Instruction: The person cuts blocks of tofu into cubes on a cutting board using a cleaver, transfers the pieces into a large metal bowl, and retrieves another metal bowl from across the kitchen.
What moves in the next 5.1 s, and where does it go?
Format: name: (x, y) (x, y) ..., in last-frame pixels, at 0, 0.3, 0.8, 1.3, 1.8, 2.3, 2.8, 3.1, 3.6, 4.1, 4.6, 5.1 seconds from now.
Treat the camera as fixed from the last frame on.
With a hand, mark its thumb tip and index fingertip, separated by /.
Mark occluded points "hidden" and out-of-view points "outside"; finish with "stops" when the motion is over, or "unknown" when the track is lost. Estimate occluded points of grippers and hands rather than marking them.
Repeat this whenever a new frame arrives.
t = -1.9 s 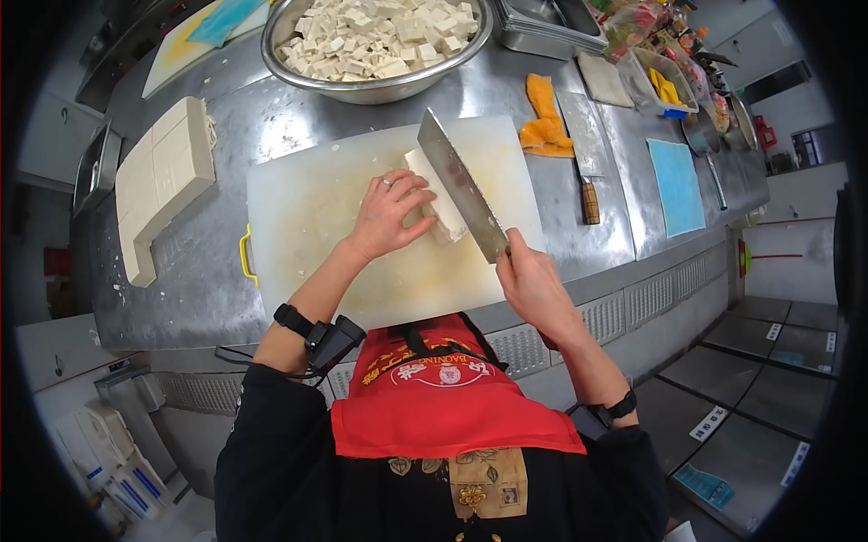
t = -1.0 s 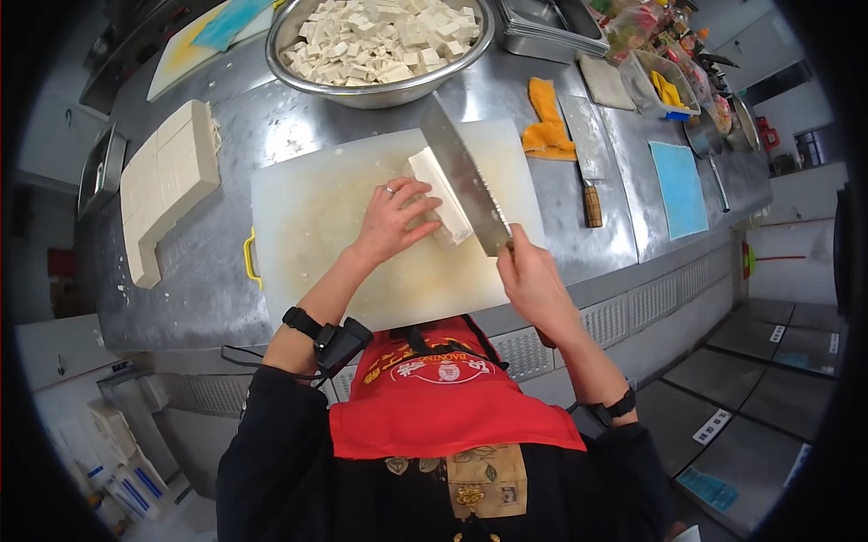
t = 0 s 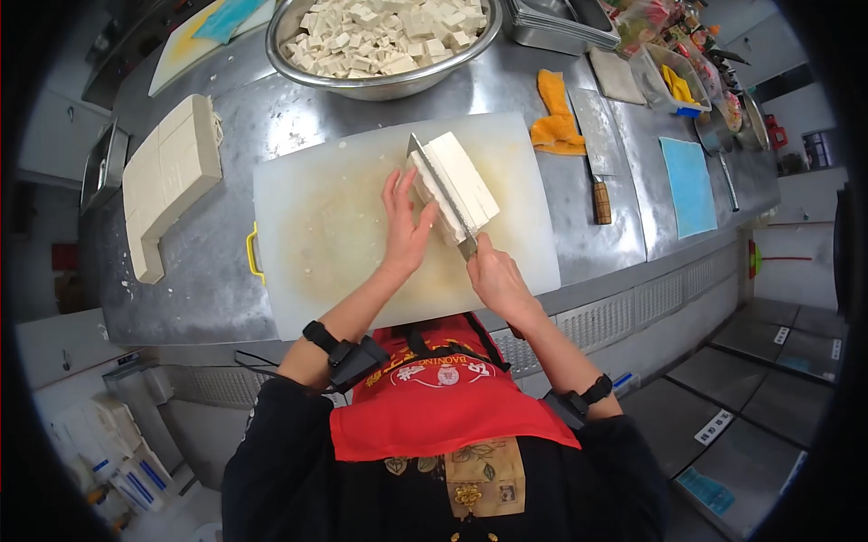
cleaver with wooden handle: (445, 198) (445, 199) (480, 132) (444, 138) (452, 121) (450, 140) (469, 139) (446, 150) (440, 124) outside (445, 125) (461, 150)
tofu block, diced: (457, 186) (457, 186) (443, 189) (464, 157) (470, 162) stops
left hand: (433, 205)/(414, 171) (440, 198)/(419, 166) (443, 198)/(416, 170) (479, 192)/(412, 187) (492, 190)/(419, 194) (490, 190)/(418, 195) (468, 148)/(449, 133) (501, 202)/(489, 174) (497, 205)/(487, 178) (494, 203)/(484, 177) (498, 213)/(488, 181) (496, 210)/(487, 180)
right hand: (475, 258)/(480, 251) (473, 259)/(476, 248) (544, 206)/(544, 192) (508, 128)/(501, 123) (523, 94)/(514, 90) (511, 112)/(506, 107) (500, 126)/(499, 121) (502, 123)/(501, 117) (512, 93)/(507, 89) outside (523, 98)/(519, 97) (531, 120)/(523, 115)

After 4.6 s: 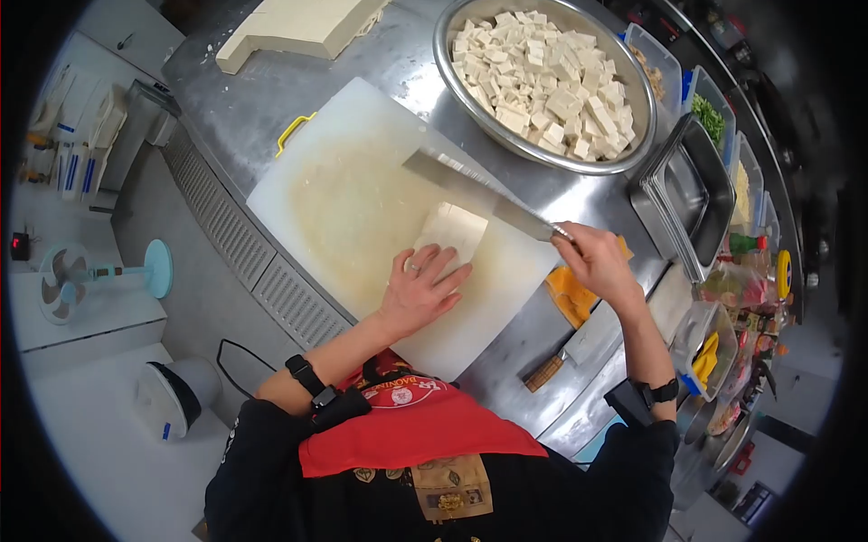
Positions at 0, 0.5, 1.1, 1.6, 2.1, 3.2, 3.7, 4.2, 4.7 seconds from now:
cleaver with wooden handle: (481, 196) (475, 226) (487, 237) (465, 221) (470, 233) (455, 237) (452, 228) (454, 248) (447, 248)
left hand: (452, 295)/(469, 267) (453, 292)/(469, 266) (479, 224)/(476, 220) (473, 288)/(489, 272) (445, 295)/(458, 287) (460, 288)/(471, 273) (449, 301)/(467, 283) (445, 294)/(460, 281) (442, 295)/(461, 281)
right hand: (559, 242)/(558, 237) (549, 263)/(548, 253) (520, 253)/(524, 251) (530, 253)/(534, 249) (546, 273)/(548, 265) (512, 267)/(514, 257) (522, 268)/(525, 258) (528, 289)/(532, 276) (506, 280)/(512, 273)

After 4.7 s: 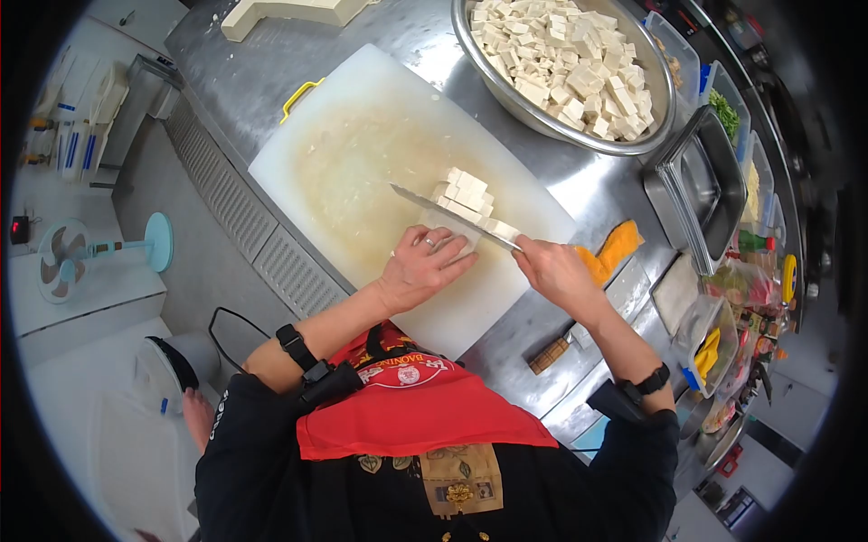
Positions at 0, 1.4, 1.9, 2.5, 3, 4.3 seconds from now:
cleaver with wooden handle: (458, 220) (459, 232) (451, 227) (449, 243) (436, 237) (445, 262)
left hand: (452, 269)/(472, 255) (444, 278)/(465, 261) (437, 283)/(461, 265) (438, 287)/(462, 266) (431, 280)/(458, 263) (452, 245)/(490, 242)
right hand: (519, 256)/(525, 249) (526, 273)/(536, 268) (518, 265)/(520, 256) (526, 286)/(530, 272) (498, 269)/(501, 265) (511, 266)/(519, 258)

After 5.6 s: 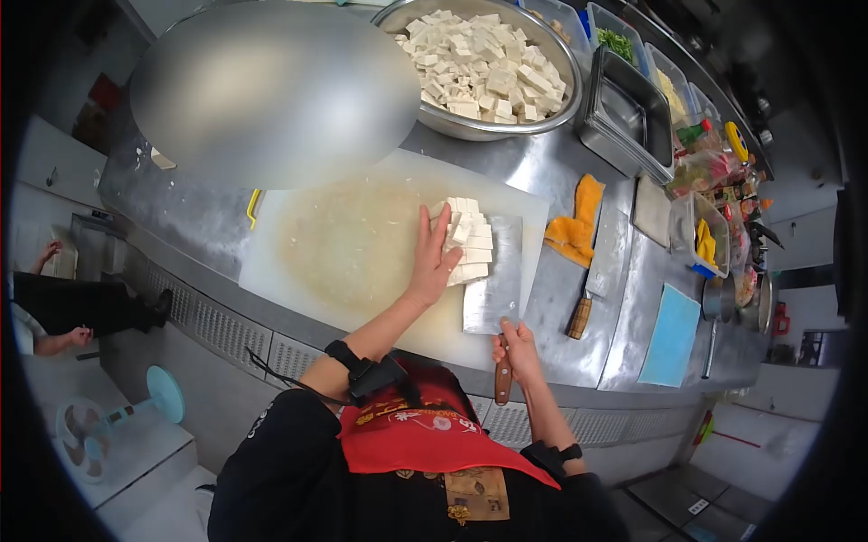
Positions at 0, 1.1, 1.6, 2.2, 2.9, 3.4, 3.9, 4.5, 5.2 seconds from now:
cleaver with wooden handle: (496, 282) (529, 251) (495, 301) (505, 300) (531, 289) (506, 80) (533, 30) (557, 250) (480, 323)
tofu block, diced: (465, 241) (480, 237) (489, 247) (502, 241) (534, 231) (485, 8) (448, 16) hidden hidden
left hand: (463, 248)/(443, 206) (487, 250)/(468, 212) (498, 269)/(482, 227) (518, 269)/(508, 224) (553, 266)/(553, 216) (485, 11)/outside outside (424, 196)/(434, 178) (425, 239)/(433, 216)
right hand: (504, 319)/(502, 325) (504, 314)/(500, 333) (507, 330)/(505, 330) (515, 326)/(512, 325) (538, 321)/(536, 319) (521, 94)/(520, 94) (523, 54)/(522, 60) (562, 304)/(558, 299) (483, 373)/(480, 371)

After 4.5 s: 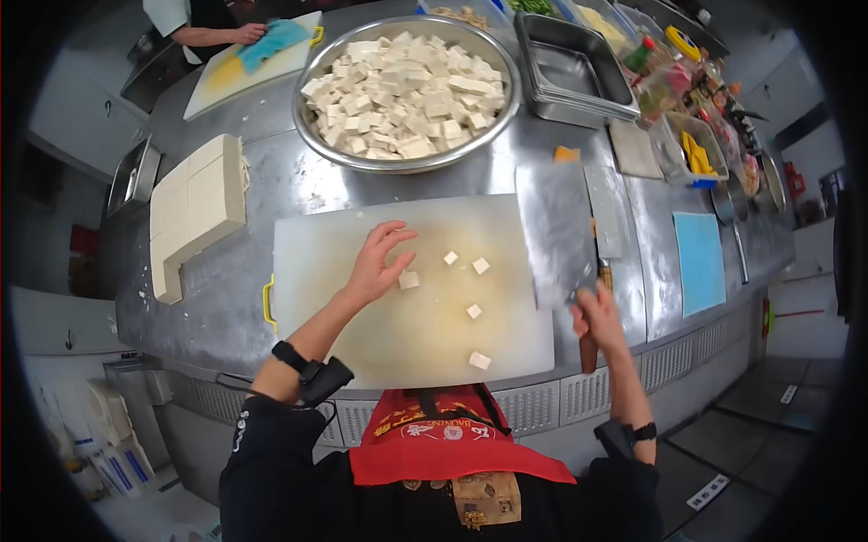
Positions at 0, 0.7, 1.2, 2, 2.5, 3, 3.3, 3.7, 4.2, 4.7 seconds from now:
cleaver with wooden handle: (557, 237) (516, 330) (499, 335) (516, 183) (451, 270) (418, 255) (401, 260) stops
small handful of tofu cubes: (461, 287) (461, 287) (471, 335) hidden hidden hidden hidden hidden hidden hidden
single tofu cube: (357, 57) (357, 57) (357, 57) (357, 57) (357, 57) (357, 57) (357, 57) (357, 57) (357, 57) (348, 75)
left hand: (412, 250)/(414, 229) (431, 284)/(429, 261) (493, 364)/(482, 322) (383, 89)/(371, 70) (227, 349)/(235, 348) (176, 351)/(173, 346) (167, 341)/(159, 332) (174, 337)/(155, 333) (181, 343)/(159, 338) (181, 350)/(159, 339)
right hand: (579, 292)/(574, 289) (533, 377)/(530, 376) (514, 380)/(510, 379) (527, 262)/(525, 257) (489, 316)/(497, 293) (422, 315)/(430, 293) (319, 252)/(320, 244) (267, 139)/(277, 129) (329, 81)/(338, 67) (333, 78)/(332, 70)

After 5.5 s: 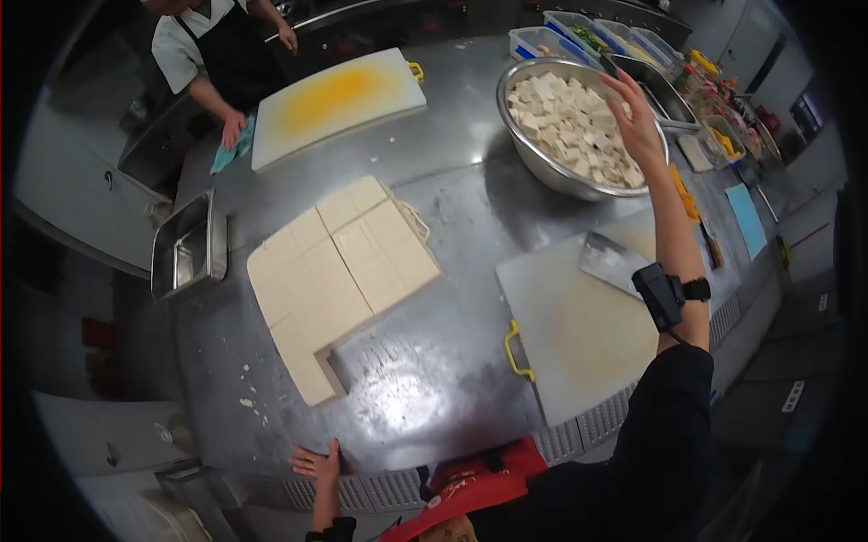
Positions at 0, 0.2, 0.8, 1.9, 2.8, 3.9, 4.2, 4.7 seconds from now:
cleaver with wooden handle: (614, 266) (614, 266) (615, 274) (431, 288) (373, 382) (321, 367) (320, 363) (313, 370)
left hand: (336, 443)/(290, 448) (332, 438)/(289, 444) (305, 404)/(275, 406) (324, 369)/(286, 342) (316, 372)/(284, 345) unknown
right hand: (610, 106)/(606, 85) (682, 290)/(689, 260) (653, 331)/(656, 324) (437, 374)/(438, 371) (406, 436)/(403, 429) (339, 423)/(344, 404) (337, 417)/(342, 404) (337, 426)/(337, 413)

